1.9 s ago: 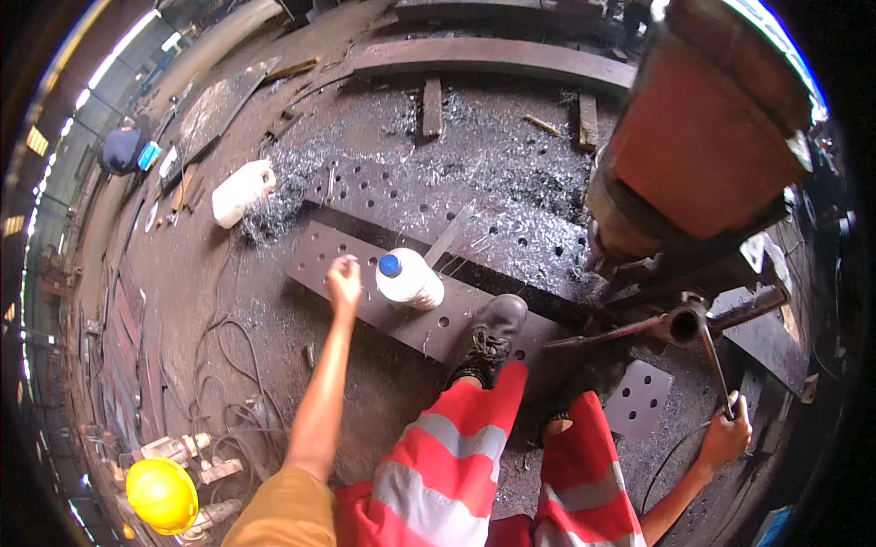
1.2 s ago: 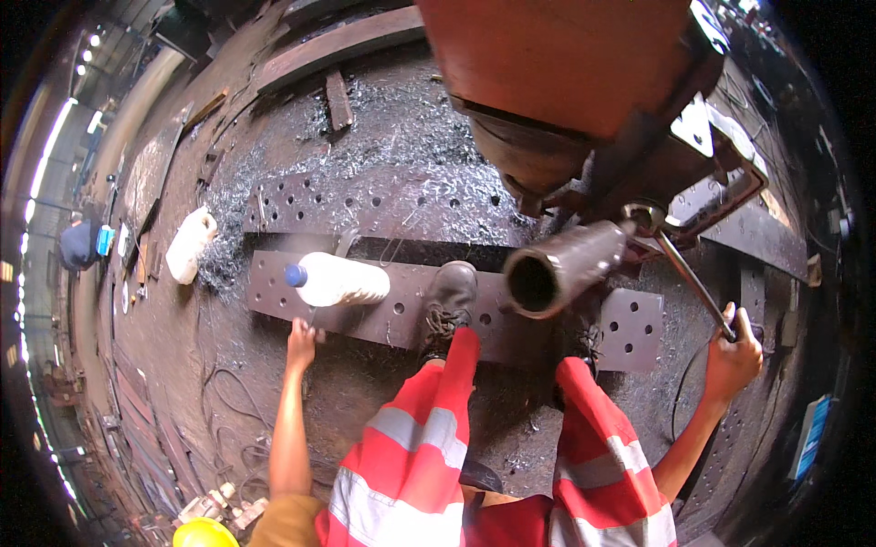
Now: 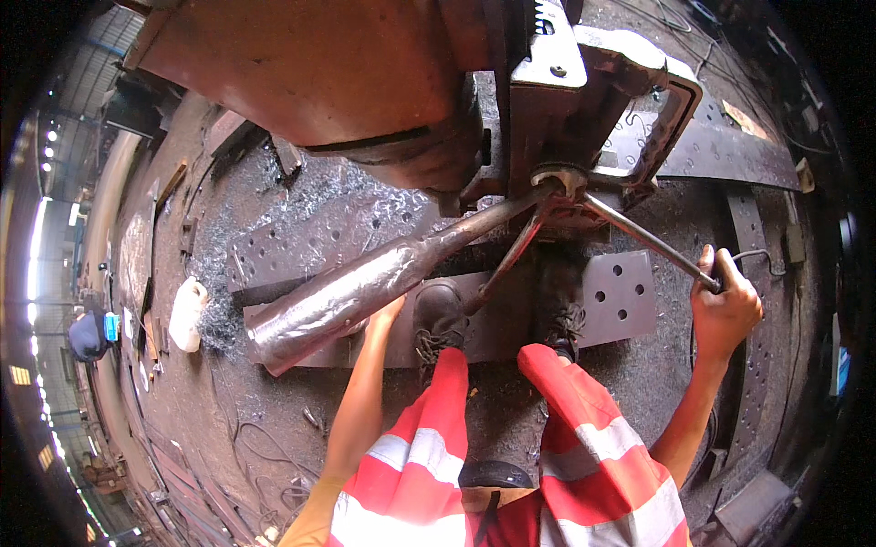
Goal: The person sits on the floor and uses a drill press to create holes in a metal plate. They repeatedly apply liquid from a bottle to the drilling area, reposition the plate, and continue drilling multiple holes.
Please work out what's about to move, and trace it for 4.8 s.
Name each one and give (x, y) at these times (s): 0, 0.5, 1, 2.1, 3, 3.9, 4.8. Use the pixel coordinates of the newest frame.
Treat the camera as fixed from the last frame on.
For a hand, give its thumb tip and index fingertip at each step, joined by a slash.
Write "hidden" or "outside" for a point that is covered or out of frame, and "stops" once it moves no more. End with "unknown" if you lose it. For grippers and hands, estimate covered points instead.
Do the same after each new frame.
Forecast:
three-spoke drill press feed handle: (556, 189) (558, 186) (551, 187) (539, 185) (548, 186) (591, 177) (572, 178)
left hand: (408, 265)/(404, 262) (401, 290)/(397, 288) (397, 299)/(392, 295) (387, 313)/(377, 300) (300, 255)/(318, 276) outside (227, 221)/(225, 222)
right hand: (708, 248)/(717, 273) (708, 246)/(716, 263) (704, 243)/(712, 260) (703, 246)/(711, 264) (603, 295)/(626, 260) (732, 259)/(743, 259) (805, 271)/(807, 219)

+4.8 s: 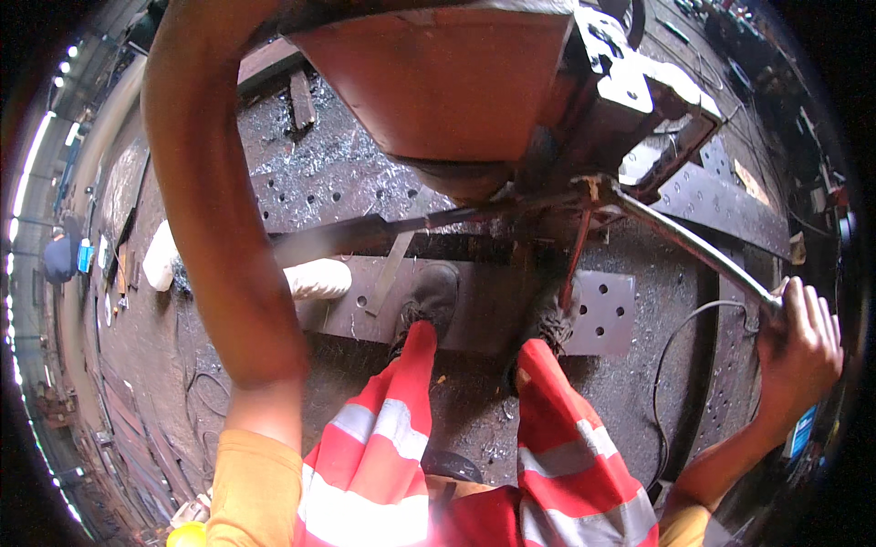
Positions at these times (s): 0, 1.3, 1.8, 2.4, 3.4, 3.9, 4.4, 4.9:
three-spoke drill press feed handle: (597, 191) (581, 185) (596, 189) (564, 189) (743, 362) (660, 262) (646, 276) (630, 261)
left hand: (242, 154)/(239, 155) (499, 323)/(514, 311) (556, 221)/(562, 214) (562, 276)/(554, 295) (404, 77)/(467, 77) (724, 186)/(704, 144) (701, 306)/(713, 215) (732, 257)/(748, 236)
right hand: (784, 323)/(795, 279) (786, 330)/(798, 282) (796, 324)/(808, 281) (785, 308)/(796, 233) (503, 353)/(487, 303) (516, 433)/(512, 391) (555, 390)/(555, 344) (517, 402)/(514, 368)

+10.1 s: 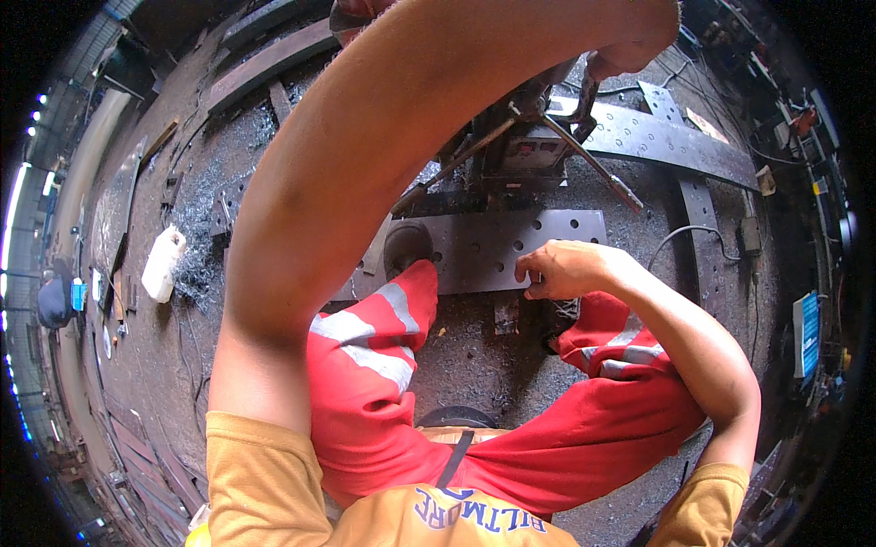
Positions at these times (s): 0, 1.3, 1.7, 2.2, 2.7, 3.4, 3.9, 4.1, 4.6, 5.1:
plastic bottle with blue cap: hidden (286, 234) (286, 234) (293, 228) (433, 232) (573, 391) (558, 364) (545, 354) (475, 335) (465, 349)
three-spoke drill press feed handle: hidden hidden hidden (526, 108) (572, 129) (556, 110) (556, 110) (556, 110) (571, 113) (540, 109)
right hand: (528, 296)/(524, 278) (527, 288)/(519, 268) (360, 269)/(352, 219) (307, 221)/(308, 208) (375, 254)/(422, 201) (486, 360)/(540, 312) (477, 354)/(529, 310) (473, 353)/(524, 308) (455, 335)/(479, 301) (456, 321)/(474, 307)

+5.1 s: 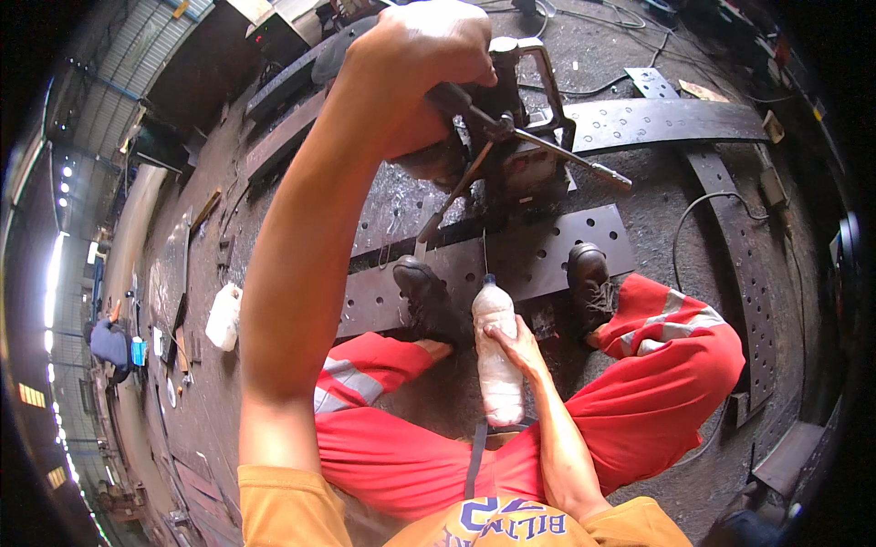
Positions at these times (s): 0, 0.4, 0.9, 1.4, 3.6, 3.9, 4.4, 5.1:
left hand: (478, 82)/(488, 73) (492, 79)/(496, 68) (470, 81)/(474, 70) (459, 91)/(462, 78) (457, 96)/(462, 79) stops

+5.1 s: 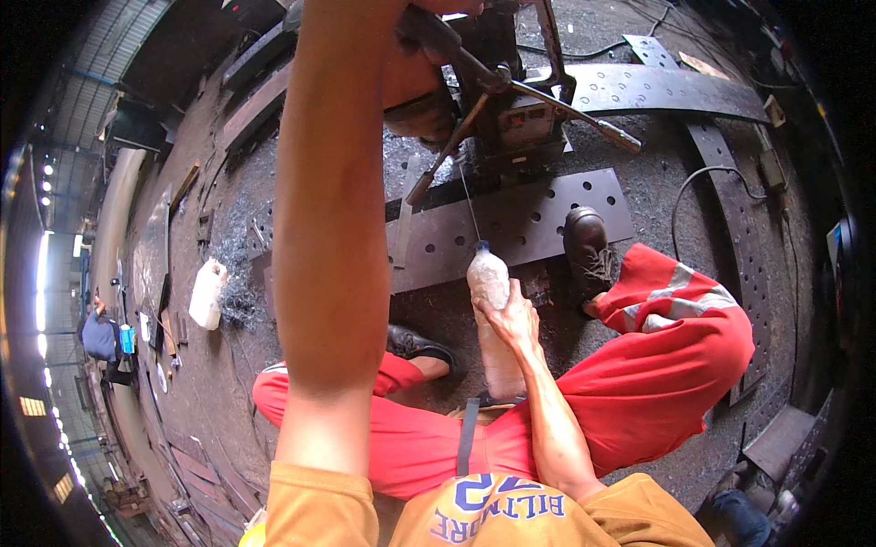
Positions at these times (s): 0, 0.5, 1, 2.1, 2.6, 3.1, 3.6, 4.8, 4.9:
plastic bottle with blue cap: (495, 321) (497, 321) (509, 317) (524, 365) (502, 325) (496, 319) (503, 305) (469, 324) (471, 323)
three-spoke drill press feed handle: (497, 79) (501, 79) (494, 72) (541, 107) (501, 80) (486, 80) (537, 70) (508, 64) (508, 65)
left hand: (461, 34)/(467, 16) (465, 30)/(473, 13) (449, 25)/(453, 5) outside outside outside (446, 14)/(414, 12) (477, 12)/(454, 5) (473, 13)/(454, 8)
right hand: (480, 301)/(512, 284) (481, 301)/(514, 283) (474, 304)/(507, 283) (489, 293)/(514, 275) (484, 295)/(515, 278) (482, 299)/(513, 283) (473, 295)/(504, 278) (472, 344)/(475, 295) (472, 343)/(476, 295)

